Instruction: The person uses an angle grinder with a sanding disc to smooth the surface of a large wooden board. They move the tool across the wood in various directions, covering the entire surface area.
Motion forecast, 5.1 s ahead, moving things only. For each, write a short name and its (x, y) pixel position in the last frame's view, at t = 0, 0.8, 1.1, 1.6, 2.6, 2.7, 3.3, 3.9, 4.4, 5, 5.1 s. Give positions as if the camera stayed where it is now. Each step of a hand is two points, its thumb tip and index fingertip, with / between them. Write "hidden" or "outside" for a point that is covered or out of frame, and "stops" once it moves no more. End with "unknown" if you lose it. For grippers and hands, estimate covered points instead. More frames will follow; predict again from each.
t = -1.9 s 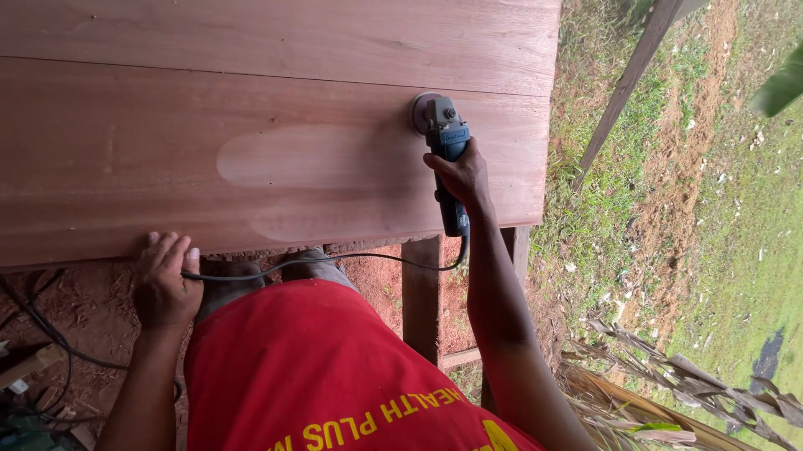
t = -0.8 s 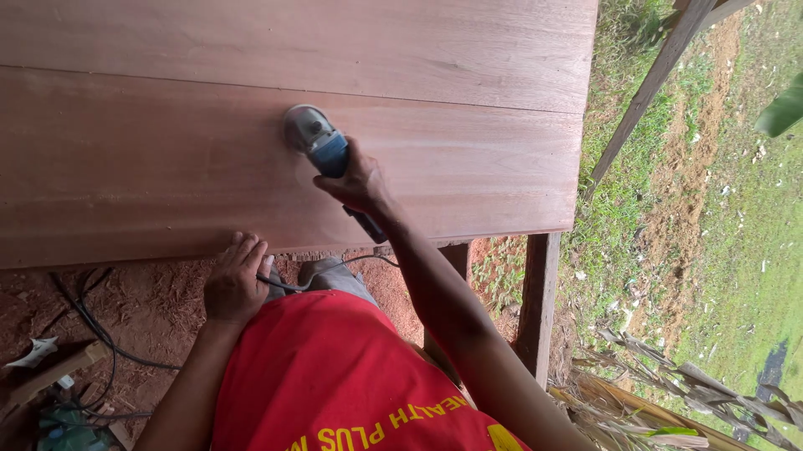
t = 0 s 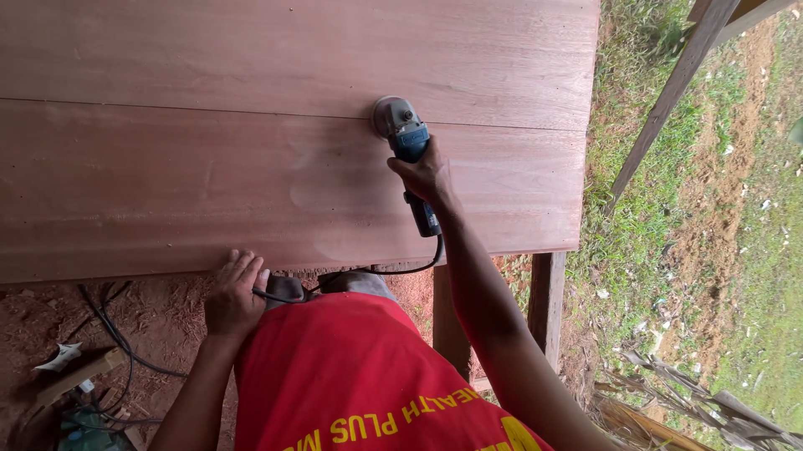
blue angle grinder: (410, 150) (504, 162) (529, 167) (566, 171) (565, 170) (559, 164) (511, 152) (416, 142) (460, 150) (534, 161) (538, 165)
black power cord: (306, 297) (347, 300) (352, 301) (353, 300) (354, 301) (354, 299) (343, 293) (318, 295) (322, 294) (340, 293) (342, 294)
left hand: (265, 271)/(258, 259) (288, 252)/(285, 236) (296, 261)/(291, 246) (294, 264)/(287, 250) (298, 262)/(293, 246) (296, 263)/(292, 247) (288, 258)/(284, 242) (269, 261)/(260, 245) (276, 259)/(267, 243) (295, 259)/(286, 242) (296, 259)/(287, 243)
right hand: (391, 162)/(416, 141) (487, 171)/(508, 156) (512, 173)/(532, 161) (550, 173)/(568, 162) (551, 168)/(568, 164) (542, 165)/(561, 159) (495, 158)/(515, 148) (408, 162)/(423, 130) (446, 162)/(466, 139) (519, 167)/(538, 158) (523, 169)/(541, 163)

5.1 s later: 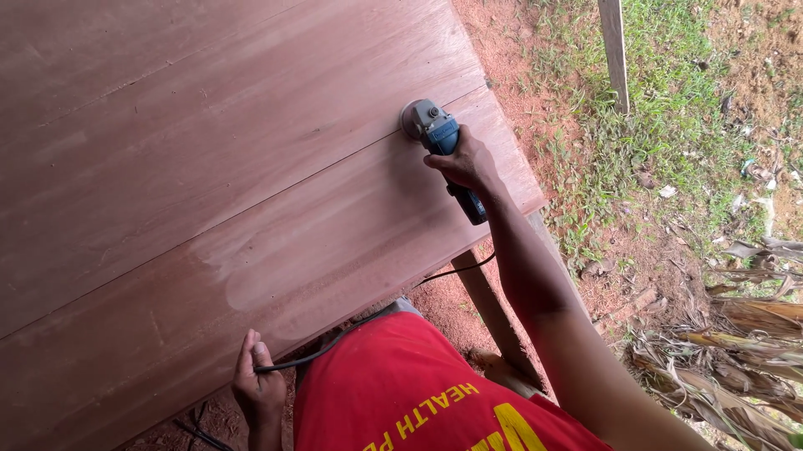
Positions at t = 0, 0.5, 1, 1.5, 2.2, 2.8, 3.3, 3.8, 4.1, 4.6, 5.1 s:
blue angle grinder: (443, 145) (488, 133) (539, 127) (494, 136) (471, 133) (402, 158) (334, 184) (417, 149) (433, 143) (469, 130) (518, 120)
black power cord: (320, 352) (330, 347) (328, 349) (322, 347) (325, 350) (314, 351) (306, 351) (317, 345) (318, 345) (328, 341) (334, 343)
right hand: (426, 159)/(449, 140) (470, 145)/(491, 124) (515, 129)/(539, 117) (474, 146)/(496, 130) (453, 147)/(476, 126) (388, 174)/(406, 142) (330, 204)/(340, 168) (400, 165)/(418, 138) (418, 159)/(436, 135) (450, 145)/(468, 124) (497, 126)/(520, 113)

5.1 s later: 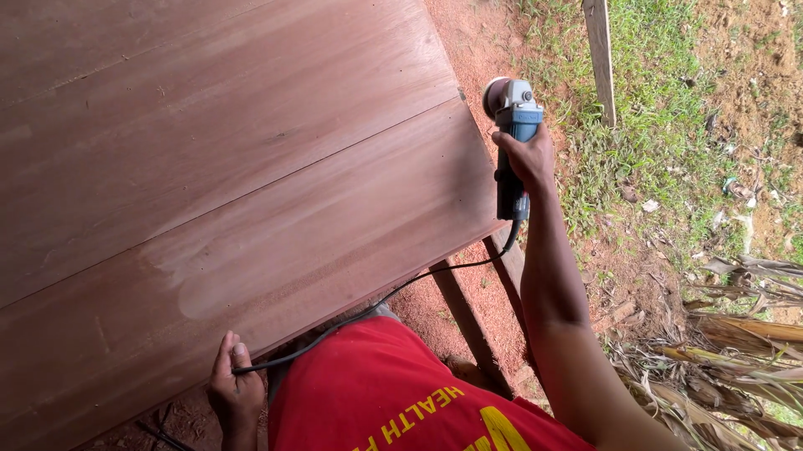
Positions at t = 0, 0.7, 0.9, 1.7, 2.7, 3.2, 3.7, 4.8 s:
blue angle grinder: (516, 133) (494, 165) (486, 172) (387, 194) (334, 205) (404, 188) (473, 174) (492, 169)
black power cord: (309, 347) (320, 352) (322, 352) (301, 354) (295, 350) (307, 348) (323, 341) (328, 346)
left hand: (241, 344)/(230, 332) (256, 343)/(247, 328) (262, 340)/(252, 325) (243, 348)/(235, 334) (248, 345)/(246, 338) (258, 343)/(254, 337) (274, 337)/(270, 331) (278, 341)/(274, 335)
right hand: (495, 137)/(519, 125) (473, 173)/(497, 156) (467, 183)/(491, 160) (374, 210)/(392, 179) (325, 229)/(338, 187) (388, 205)/(410, 180) (453, 186)/(477, 166) (471, 179)/(490, 162)

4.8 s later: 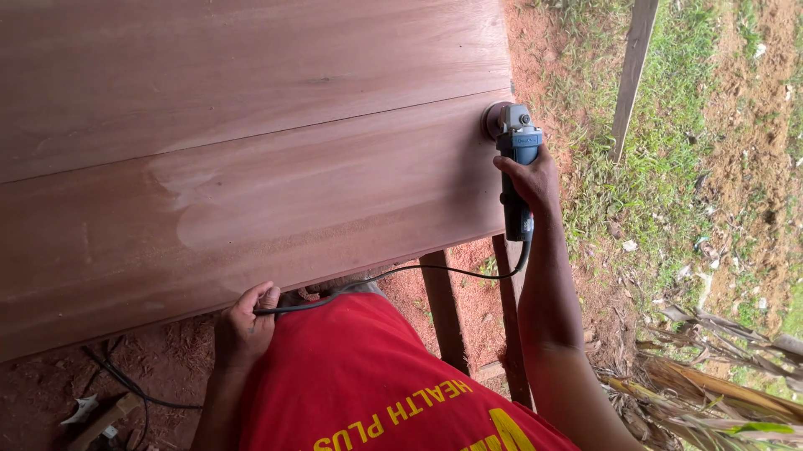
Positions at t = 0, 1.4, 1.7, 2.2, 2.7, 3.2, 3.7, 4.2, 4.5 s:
blue angle grinder: (518, 155) (336, 157) (265, 173) (236, 224) (320, 209) (406, 186) (464, 169) (528, 155) (548, 171)
black power cord: (324, 302) (264, 313) (256, 315) (237, 323) (255, 322) (310, 312) (332, 310) (338, 312) (338, 309)
left hand: (275, 287)/(270, 283) (218, 306)/(216, 301) (212, 309)/(211, 304) (208, 309)/(209, 301) (220, 307)/(220, 300) (271, 298)/(267, 292) (289, 298)/(284, 292) stops
right hand: (497, 161)/(516, 150) (318, 175)/(341, 141) (258, 199)/(276, 153) (229, 251)/(244, 201) (298, 227)/(324, 182) (388, 203)/(413, 171) (445, 182)/(468, 158) (505, 166)/(530, 149) (530, 178)/(552, 166)

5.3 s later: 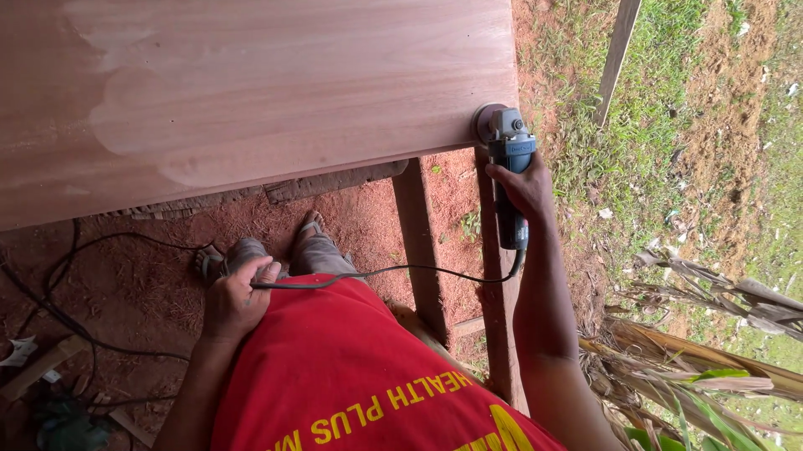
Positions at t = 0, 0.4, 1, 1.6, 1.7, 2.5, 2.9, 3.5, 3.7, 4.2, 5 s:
blue angle grinder: (511, 160) (489, 160) (426, 156) (359, 148) (346, 148) (248, 152) (199, 154) (139, 155) (143, 157) (249, 156) (376, 149)
black power cord: (321, 286) (306, 283) (274, 291) (233, 297) (230, 297) (201, 302) (186, 308) (181, 313) (185, 310) (213, 300) (270, 284)
left hand: (276, 265)/(270, 258) (258, 264)/(253, 258) (226, 276)/(221, 268) (187, 283)/(184, 276) (182, 283)/(181, 276) (153, 295)/(157, 288) (141, 304)/(138, 299) (133, 309)/(140, 301) (135, 307)/(140, 296) (166, 291)/(166, 281) (225, 269)/(225, 262)
right hand: (492, 169)/(514, 153) (469, 170)/(489, 156) (406, 168)/(429, 150) (339, 165)/(367, 142) (326, 165)/(354, 141) (233, 176)/(256, 135) (187, 182)/(208, 137) (131, 189)/(149, 135) (133, 188)/(150, 133) (231, 178)/(258, 138) (359, 167)/(386, 135)

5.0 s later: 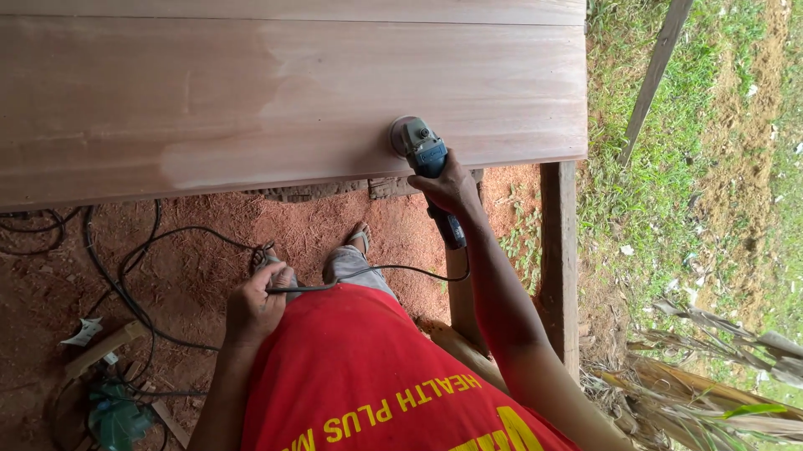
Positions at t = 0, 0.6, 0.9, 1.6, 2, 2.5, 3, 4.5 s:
blue angle grinder: (428, 165) (511, 169) (538, 170) (584, 173) (586, 165) (562, 159) (528, 161) (224, 130)
black power cord: (326, 287) (364, 279) (374, 279) (387, 278) (383, 276) (375, 280) (358, 278) (173, 284)
left hand: (288, 270)/(285, 265) (324, 261)/(318, 254) (335, 258)/(326, 251) (345, 258)/(336, 252) (340, 260)/(330, 253) (332, 264)/(323, 257) (317, 261)/(307, 255) (119, 278)/(131, 276)
right hand: (413, 181)/(435, 154) (492, 180)/(515, 161) (517, 178)/(539, 163) (564, 177)/(582, 164) (569, 169)/(590, 155) (544, 164)/(569, 149) (509, 166)/(533, 154) (207, 152)/(232, 118)

